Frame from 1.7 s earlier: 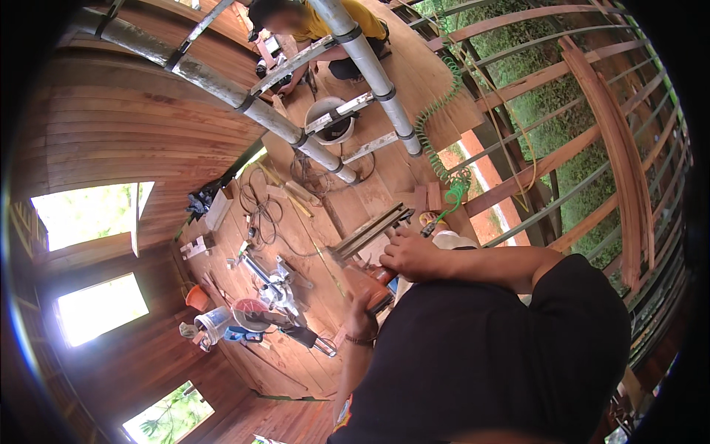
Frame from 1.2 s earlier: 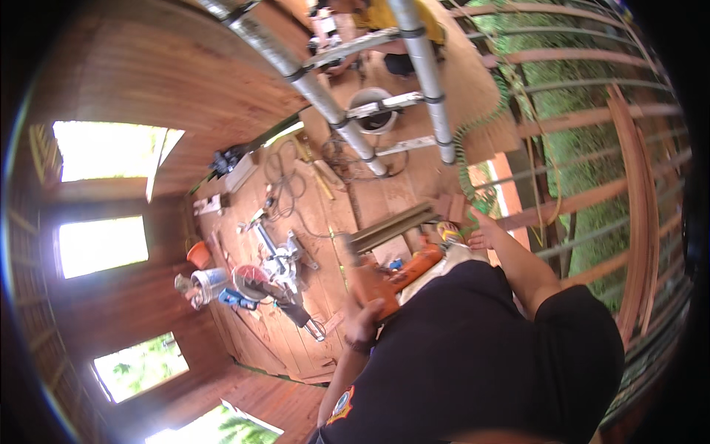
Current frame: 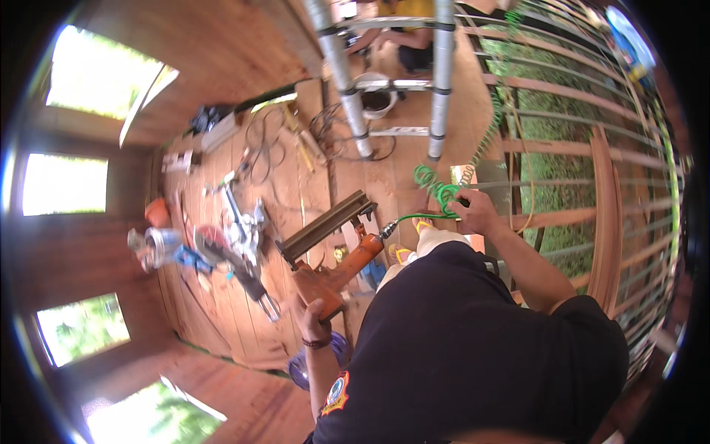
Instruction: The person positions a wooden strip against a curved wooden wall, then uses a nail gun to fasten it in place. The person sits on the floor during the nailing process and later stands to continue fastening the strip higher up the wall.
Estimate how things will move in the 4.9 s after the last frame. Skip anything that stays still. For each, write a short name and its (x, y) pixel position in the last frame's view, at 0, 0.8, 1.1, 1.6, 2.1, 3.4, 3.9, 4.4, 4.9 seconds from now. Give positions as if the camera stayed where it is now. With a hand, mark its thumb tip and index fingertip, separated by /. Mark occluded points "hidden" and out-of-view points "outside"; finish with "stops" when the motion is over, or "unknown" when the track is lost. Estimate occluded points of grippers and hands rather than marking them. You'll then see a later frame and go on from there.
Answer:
orange pneumatic nail gun: (333, 266) (350, 325) (344, 347) (213, 372) (199, 377) (166, 384) (167, 375) (158, 352) (160, 332)
green coiled air hose: (444, 198) hidden hidden (328, 397) (307, 405) (186, 399) (187, 393) (174, 374) (160, 353)
left hand: (316, 302)/(310, 276) (360, 339)/(352, 326) (345, 361)/(345, 343) (417, 383)/(420, 376) (389, 387)/(392, 382) (279, 395)/(284, 395) (192, 388)/(188, 392) (182, 380)/(186, 374) (172, 354)/(175, 342)
right hand: (454, 203)/(456, 203) (373, 293)/(343, 304) (354, 317)/(332, 329) (253, 376)/(243, 371) (227, 384)/(220, 375) (180, 392)/(179, 389) (171, 381)/(170, 377) (159, 360)/(159, 354) (155, 346)/(155, 340)

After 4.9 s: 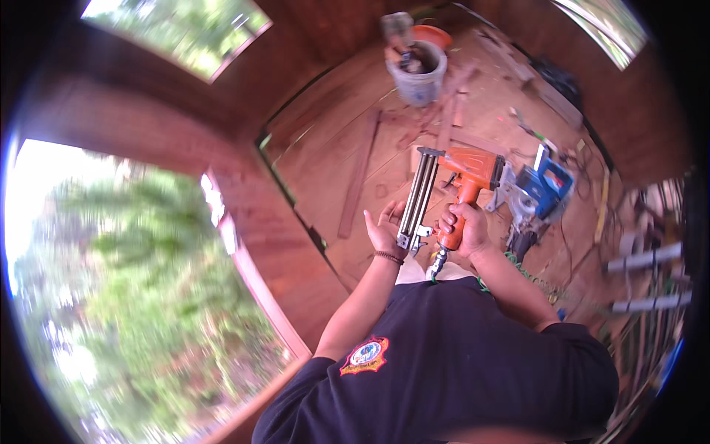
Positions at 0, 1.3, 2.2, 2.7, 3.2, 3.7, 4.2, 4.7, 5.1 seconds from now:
orange pneumatic nail gun: (457, 189) outside outside outside hidden hidden hidden hidden hidden
green coiled air hose: (516, 266) (503, 395) outside outside outside outside outside stops
left hand: (364, 210)/(392, 201) (508, 258)/(506, 257) unknown
right hand: (454, 208)/(444, 188) (345, 442)/(343, 443) outside outside unknown

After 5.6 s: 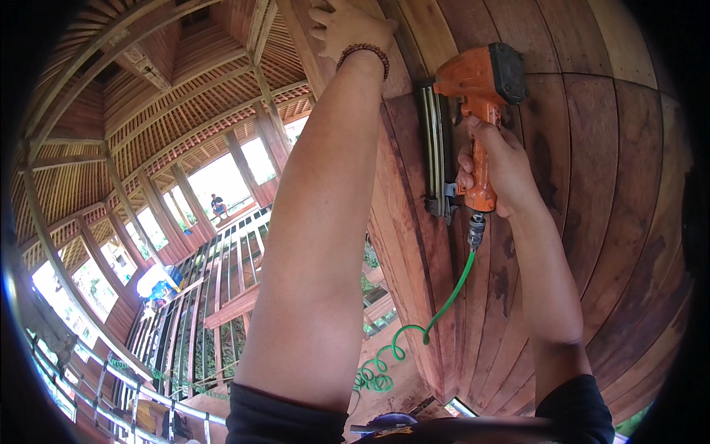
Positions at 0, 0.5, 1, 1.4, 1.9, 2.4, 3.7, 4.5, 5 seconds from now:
orange pneumatic nail gun: (477, 108) (514, 165) (506, 238) (506, 241) (501, 243) (487, 165) (474, 102) (507, 238) (506, 256)
green coiled air hose: (377, 369) (380, 385) (414, 413) (398, 398) (442, 390) (398, 391) (378, 366) (399, 421) (394, 403)
left hand: (392, 25)/outside (396, 22)/outside (391, 39)/outside stops
right hand: (469, 117)/(466, 130) (511, 183)/(498, 175) (496, 264)/(493, 285) (496, 261)/(492, 276) (494, 265)/(488, 252) (480, 181)/(469, 174) (463, 116)/(460, 124) (498, 261)/(489, 249) (495, 280)/(491, 265)

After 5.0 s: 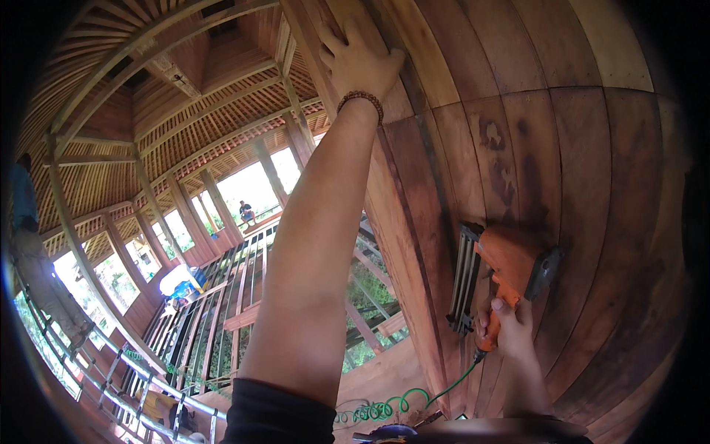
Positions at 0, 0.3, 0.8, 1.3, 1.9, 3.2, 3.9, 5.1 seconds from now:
orange pneumatic nail gun: (507, 275) (501, 289) (491, 292) (501, 307) (492, 383) outside outside outside
green coiled air hose: (383, 410) (400, 422) (395, 421) (390, 420) outside outside outside outside
black-handled hatchet: hidden hidden hidden hidden (351, 436) (297, 442) outside hidden
left hand: (393, 58)/(349, 18) (389, 53)/(373, 24) (393, 56)/(385, 31) (407, 107)/(385, 59) outside outside outside outside
right hand: (493, 299)/(492, 283) (489, 311)/(491, 298) (483, 312)/(478, 307) (491, 333)/(489, 325) (485, 400)/(486, 404) outside outside outside

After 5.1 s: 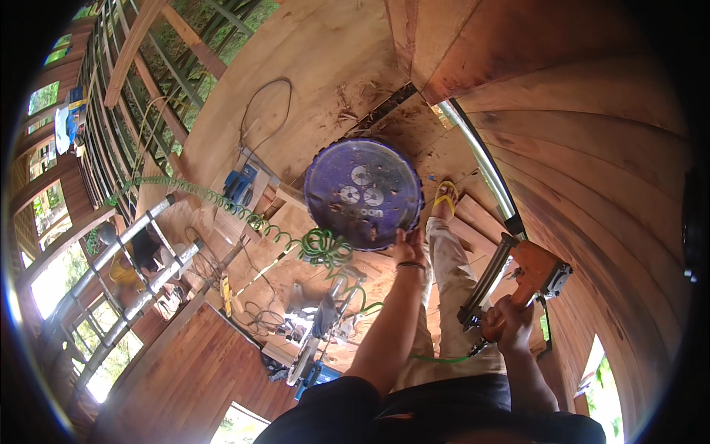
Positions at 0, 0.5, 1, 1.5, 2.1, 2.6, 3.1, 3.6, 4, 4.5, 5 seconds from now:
orange pneumatic nail gun: (521, 283) (538, 294) (588, 421) hidden hidden hidden hidden hidden hidden hidden hidden
green coiled air hose: (324, 246) (331, 252) (279, 343) hidden hidden hidden hidden hidden hidden hidden hidden
purple bucket: (363, 194) (386, 204) (386, 204) (386, 204) hidden hidden hidden hidden hidden hidden hidden
left hand: (396, 228)/(403, 224) (431, 230)/(449, 237) (345, 331)/(344, 315) (128, 412)/(114, 374) unknown
right hand: (504, 303)/(503, 312) (518, 313)/(516, 321) (548, 431)/(544, 431) unknown

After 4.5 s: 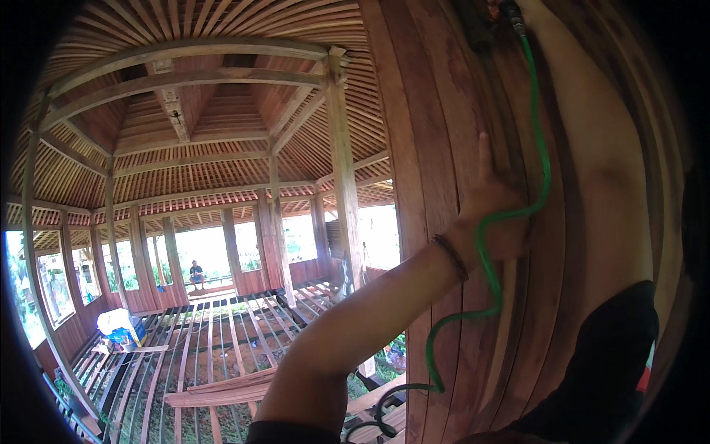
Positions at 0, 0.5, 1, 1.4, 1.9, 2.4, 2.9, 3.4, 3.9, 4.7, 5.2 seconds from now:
orange pneumatic nail gun: (493, 13) (490, 10) (494, 15) (497, 17) (497, 17) (498, 20) (500, 25) (501, 30) (506, 31) (511, 34) (513, 39)
green coiled air hose: (486, 261) (476, 268) (449, 269) (457, 282) (460, 282) (453, 284) (442, 290) (444, 291) (451, 297) (479, 304) (488, 309)
left hand: (524, 234)/(511, 211) (527, 234)/(507, 226) (523, 237)/(508, 221) (520, 239)/(512, 220) (518, 238)/(512, 221) (531, 232)/(518, 220) (524, 229)/(507, 224) (524, 230)/(506, 226) (522, 230)/(510, 223) (517, 236)/(508, 226) (526, 229)/(512, 221)
right hand: outside outside outside outside outside outside/(493, 4) (499, 3)/(496, 10) (501, 3)/(496, 10) (498, 5)/(496, 3) stops

